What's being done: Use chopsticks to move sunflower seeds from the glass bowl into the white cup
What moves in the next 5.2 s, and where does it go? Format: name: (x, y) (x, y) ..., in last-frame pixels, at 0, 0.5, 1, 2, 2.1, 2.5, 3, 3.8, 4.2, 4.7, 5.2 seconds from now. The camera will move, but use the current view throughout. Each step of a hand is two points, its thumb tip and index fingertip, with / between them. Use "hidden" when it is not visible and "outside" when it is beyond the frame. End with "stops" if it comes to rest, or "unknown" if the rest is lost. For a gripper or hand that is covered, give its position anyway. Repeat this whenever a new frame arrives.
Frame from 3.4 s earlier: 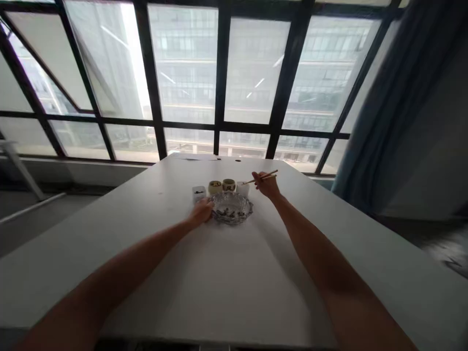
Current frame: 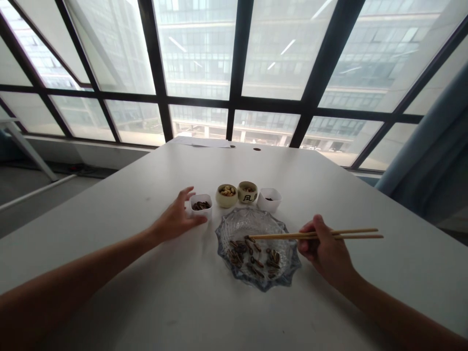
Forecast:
pair of wooden chopsticks: (316, 235) (265, 193) (318, 222) (341, 235) (339, 231) (337, 229) (258, 201) (335, 225) (339, 238) (346, 244) (348, 239)
sunflower seed: (247, 237) (201, 197) hidden hidden hidden hidden hidden hidden hidden hidden hidden
left hand: (206, 216)/(195, 188) (208, 220)/(203, 199) stops
right hand: (318, 215)/(305, 234) (253, 177)/(246, 195) (295, 206)/(293, 227) (292, 225)/(298, 249) (292, 222)/(296, 245) (295, 216)/(298, 238) (245, 191)/(245, 202) (291, 218)/(301, 241) (286, 238)/(307, 259) (291, 242)/(313, 262) (291, 237)/(315, 261)

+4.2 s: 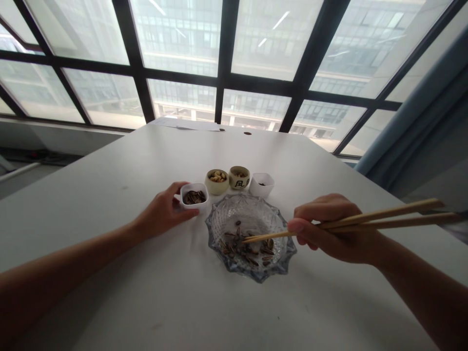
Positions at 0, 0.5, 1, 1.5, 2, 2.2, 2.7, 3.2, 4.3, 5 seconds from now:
pair of wooden chopsticks: (347, 224) (357, 231) (358, 224) (331, 201) (342, 194) (336, 204) (336, 207) (335, 202) (313, 208) (314, 210)
right hand: (287, 226)/(308, 248) (293, 231)/(315, 251) (292, 225)/(317, 249) (303, 184)/(303, 210) (304, 184)/(302, 208) (295, 199)/(298, 219) (293, 199)/(298, 222) (295, 192)/(296, 215) (280, 198)/(284, 217) (282, 199)/(285, 220)

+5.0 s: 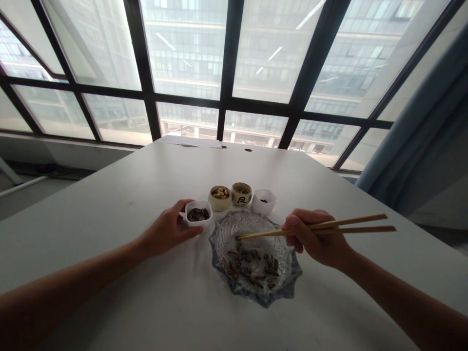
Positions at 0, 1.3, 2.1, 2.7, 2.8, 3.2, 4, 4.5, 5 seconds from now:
pair of wooden chopsticks: (316, 229) (316, 239) (361, 211) (356, 202) (340, 212) (336, 228) (322, 206) (288, 206) (341, 240)
small dark seed: (238, 238) (234, 234) (259, 190) hidden hidden hidden hidden hidden hidden
right hand: (285, 217)/(289, 239) (280, 229)/(286, 249) (321, 188)/(313, 203) (321, 185)/(311, 203) (313, 197)/(309, 219) (294, 225)/(307, 247) (316, 183)/(304, 206) (264, 190)/(257, 208) (290, 228)/(304, 255)

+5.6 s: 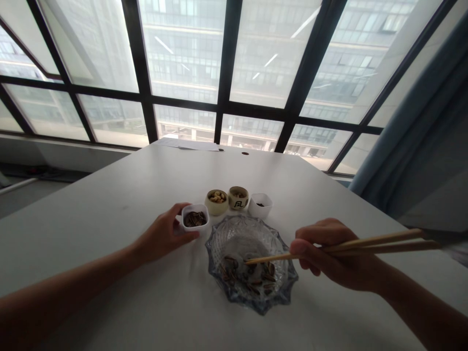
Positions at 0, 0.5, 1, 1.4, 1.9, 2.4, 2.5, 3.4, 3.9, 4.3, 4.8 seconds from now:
pair of wooden chopsticks: (344, 250) (319, 225) (311, 236) (330, 238) (259, 209) (317, 248) (310, 251) (304, 227) (261, 221) (306, 227) (313, 239)
sunflower seed: hidden hidden (237, 251) (237, 243) (189, 212) hidden hidden hidden hidden hidden hidden
right hand: (289, 245)/(307, 273) (297, 207)/(295, 229) (280, 230)/(287, 251) (289, 225)/(293, 248) (243, 197)/(243, 212) (279, 241)/(288, 264) (276, 244)/(287, 268) (295, 208)/(285, 225) (244, 209)/(240, 220) (275, 215)/(277, 237) (274, 237)/(284, 259)

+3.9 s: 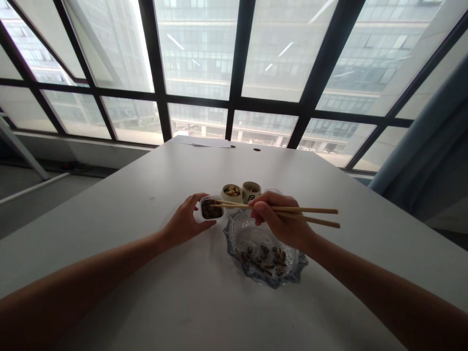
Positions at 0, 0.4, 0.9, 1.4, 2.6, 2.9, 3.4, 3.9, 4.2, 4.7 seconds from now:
pair of wooden chopsticks: (276, 211) (317, 217) (323, 227) (323, 212) (335, 191) (357, 192) (335, 219) (335, 219) (331, 218) (328, 217)
right hand: (262, 200)/(256, 210) (289, 206)/(290, 226) (288, 225)/(296, 244) (305, 198)/(298, 218) (306, 181)/(306, 197) (327, 176)/(318, 198) (302, 220)/(314, 238) (302, 220)/(309, 237) (298, 218)/(307, 235) (298, 212)/(304, 232)

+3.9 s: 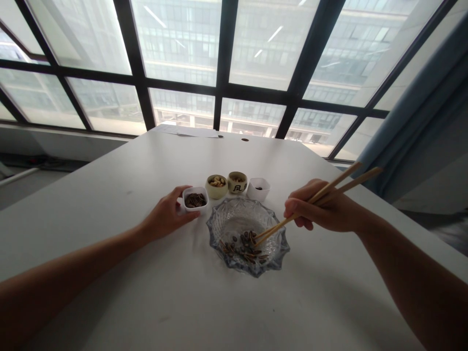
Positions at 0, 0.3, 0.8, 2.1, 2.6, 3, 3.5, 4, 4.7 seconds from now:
pair of wooden chopsticks: (314, 205) (311, 204) (308, 203) (298, 211) (311, 221) (301, 216) (293, 210) (295, 210) (302, 219)
right hand: (283, 207)/(290, 224) (280, 205)/(288, 222) (279, 200)/(285, 219) (277, 196)/(275, 217) (277, 215)/(281, 237) (275, 203)/(274, 224) (276, 195)/(273, 215) (275, 199)/(272, 218) (272, 208)/(275, 229)

